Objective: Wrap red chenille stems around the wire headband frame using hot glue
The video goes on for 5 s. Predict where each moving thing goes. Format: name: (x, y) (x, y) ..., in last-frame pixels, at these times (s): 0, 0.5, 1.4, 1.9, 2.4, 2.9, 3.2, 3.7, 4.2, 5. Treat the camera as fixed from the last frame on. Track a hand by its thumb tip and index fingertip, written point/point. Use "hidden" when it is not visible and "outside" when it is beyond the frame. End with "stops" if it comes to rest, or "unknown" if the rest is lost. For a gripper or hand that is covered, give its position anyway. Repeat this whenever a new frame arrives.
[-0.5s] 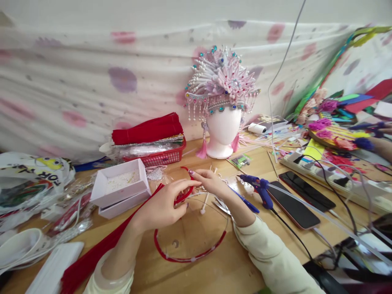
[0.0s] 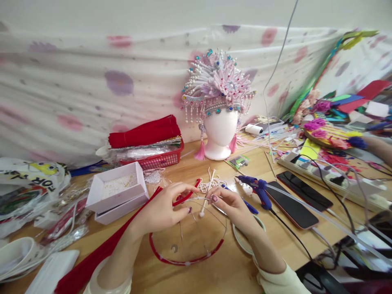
red chenille stem: (189, 195) (189, 195) (193, 201) (193, 199) (198, 189) (201, 173) (152, 161) (158, 153) (171, 160) (177, 166)
round wire headband frame: (189, 232) (188, 231) (192, 202) (196, 208) (202, 200) (215, 204) (213, 206) (191, 201) (158, 227) (140, 233)
blue hot glue gun: (258, 188) (258, 188) (276, 215) (254, 228) (253, 217) (252, 208) (257, 208) (238, 204) (219, 201) (217, 201)
left hand: (186, 207)/(199, 191) (187, 207)/(197, 190) (186, 209)/(202, 188) (188, 207)/(201, 190) (188, 189)/(191, 185) (193, 186)/(195, 189) (175, 182)/(175, 185) (173, 173)/(171, 179) (176, 178)/(171, 185) (180, 180)/(172, 189)
right hand: (210, 196)/(208, 204) (256, 200)/(267, 198) (271, 216)/(257, 220) (251, 244)/(243, 242) unknown

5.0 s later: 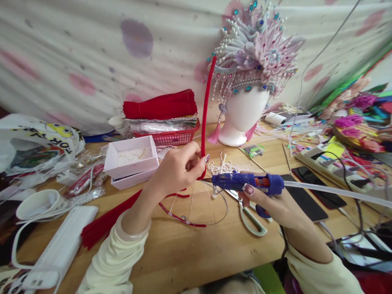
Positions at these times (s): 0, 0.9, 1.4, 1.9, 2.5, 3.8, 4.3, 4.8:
blue hot glue gun: (250, 184) (261, 186) (270, 192) (275, 197) (277, 200) (291, 208) (290, 210) (299, 222)
right hand: (242, 185)/(246, 203) (247, 189)/(249, 201) (252, 198)/(259, 209) (262, 200)/(254, 206) (263, 202)/(254, 208) (262, 209)/(264, 221) (262, 213)/(267, 222) (275, 225)/(266, 223)

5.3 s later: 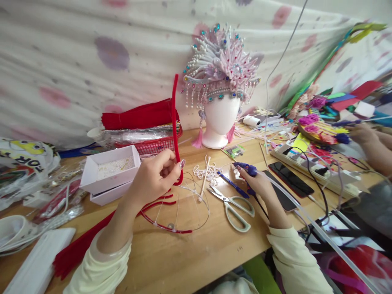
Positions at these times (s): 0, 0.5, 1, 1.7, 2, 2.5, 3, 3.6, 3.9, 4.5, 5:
red chenille stem: (176, 147) (179, 150) (185, 180) (188, 182) (190, 184) (192, 186) (192, 189) (192, 187) (192, 183) (188, 183) (180, 191)
round wire headband frame: (176, 208) (173, 210) (169, 218) (171, 205) (173, 205) (174, 204) (174, 205) (174, 204) (175, 207) (176, 238) (180, 234)
left hand: (178, 164)/(175, 170) (182, 165)/(177, 171) (176, 159)/(176, 161) (174, 156)/(175, 159) (174, 157)/(176, 160) (174, 158)/(176, 161) (174, 158)/(176, 161) (171, 156)/(172, 160) (167, 154)/(168, 160) (155, 203)/(153, 183) (157, 210)/(154, 195)
right hand: (238, 168)/(239, 177) (250, 208)/(260, 220) (197, 173)/(194, 177) (204, 183)/(205, 191) (203, 187)/(204, 194) (208, 195)/(208, 203) (205, 200)/(204, 206) (201, 200)/(200, 204) (207, 197)/(203, 202) (206, 190)/(205, 200) (203, 195)/(201, 194)

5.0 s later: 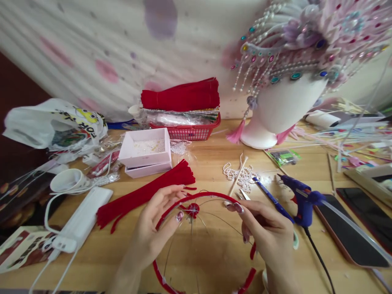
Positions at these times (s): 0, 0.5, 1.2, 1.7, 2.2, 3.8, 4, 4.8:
red chenille stem: (208, 194) (206, 193) (206, 193) (208, 194) (211, 194) (234, 182) (242, 182) (244, 182)
round wire headband frame: (202, 245) (196, 237) (194, 235) (196, 237) (196, 236) (222, 233) (230, 234) (238, 237)
left hand: (180, 208)/(179, 189) (186, 195)/(193, 190) (184, 196)/(194, 189) (185, 194)/(201, 193) (188, 203)/(200, 194) unknown
right hand: (236, 207)/(234, 205) (228, 204)/(228, 201) (229, 202)/(228, 206) (230, 200)/(229, 206) (231, 199)/(230, 207) (261, 194)/(255, 200) (272, 197)/(266, 201) (277, 198)/(271, 203)

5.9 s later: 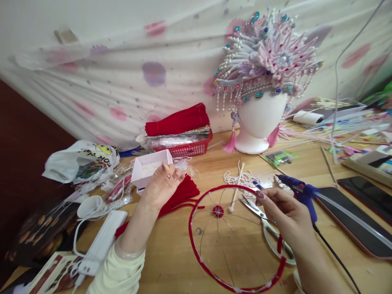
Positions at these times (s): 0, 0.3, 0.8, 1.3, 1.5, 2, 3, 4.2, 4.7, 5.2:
red chenille stem: (232, 186) (233, 186) (230, 187) (226, 191) (225, 191) (220, 189) (196, 200) (200, 221) (186, 227) (177, 233)
round wire headband frame: (236, 238) (236, 238) (232, 239) (229, 243) (228, 242) (224, 242) (214, 249) (216, 202) (209, 203) (202, 207)
left hand: (172, 158)/(165, 173) (178, 159)/(176, 162) (166, 147)/(161, 149) (189, 176)/(191, 163) (193, 171)/(191, 163) (182, 170)/(187, 170) (211, 186)/(214, 193) (189, 194)/(183, 211) (177, 203)/(171, 202) (163, 213)/(164, 219)
right hand: (258, 194)/(257, 199) (256, 194)/(256, 199) (253, 194)/(253, 200) (248, 196)/(246, 202) (247, 197)/(246, 201) (239, 194)/(239, 199) (207, 187)/(211, 192) (244, 213)/(245, 228) (230, 217)/(242, 235) (225, 218)/(237, 238)

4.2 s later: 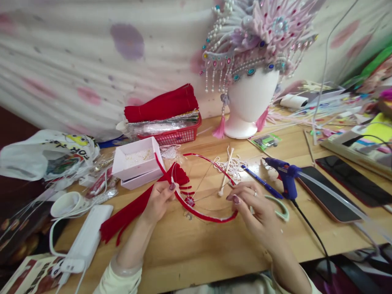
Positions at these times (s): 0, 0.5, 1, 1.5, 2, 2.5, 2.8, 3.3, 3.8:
red chenille stem: (189, 208) (175, 216) (165, 223) (156, 216) (151, 210) (154, 216) (172, 223) (191, 232) (194, 256)
round wire headband frame: (205, 188) (198, 190) (191, 194) (185, 192) (176, 187) (182, 182) (191, 187) (196, 186) (195, 201)
thin wooden stick: (227, 171) (227, 171) (227, 171) (227, 171) (227, 169) (286, 194) (276, 214) (281, 237) (286, 258)
left hand: (176, 182)/(171, 200) (164, 193)/(158, 192) (148, 205)/(151, 209) (149, 203)/(148, 207) (150, 205)/(146, 207) (166, 207)/(156, 214) (182, 214)/(172, 223) (201, 224)/(193, 229) (204, 240)/(198, 249)
right hand: (233, 197)/(234, 211) (219, 202)/(231, 218) (215, 203)/(227, 221) (231, 174)/(232, 182) (228, 170)/(231, 178) (265, 191)/(259, 179) (284, 211)/(267, 207) (283, 236)/(266, 227) (288, 236)/(266, 241)

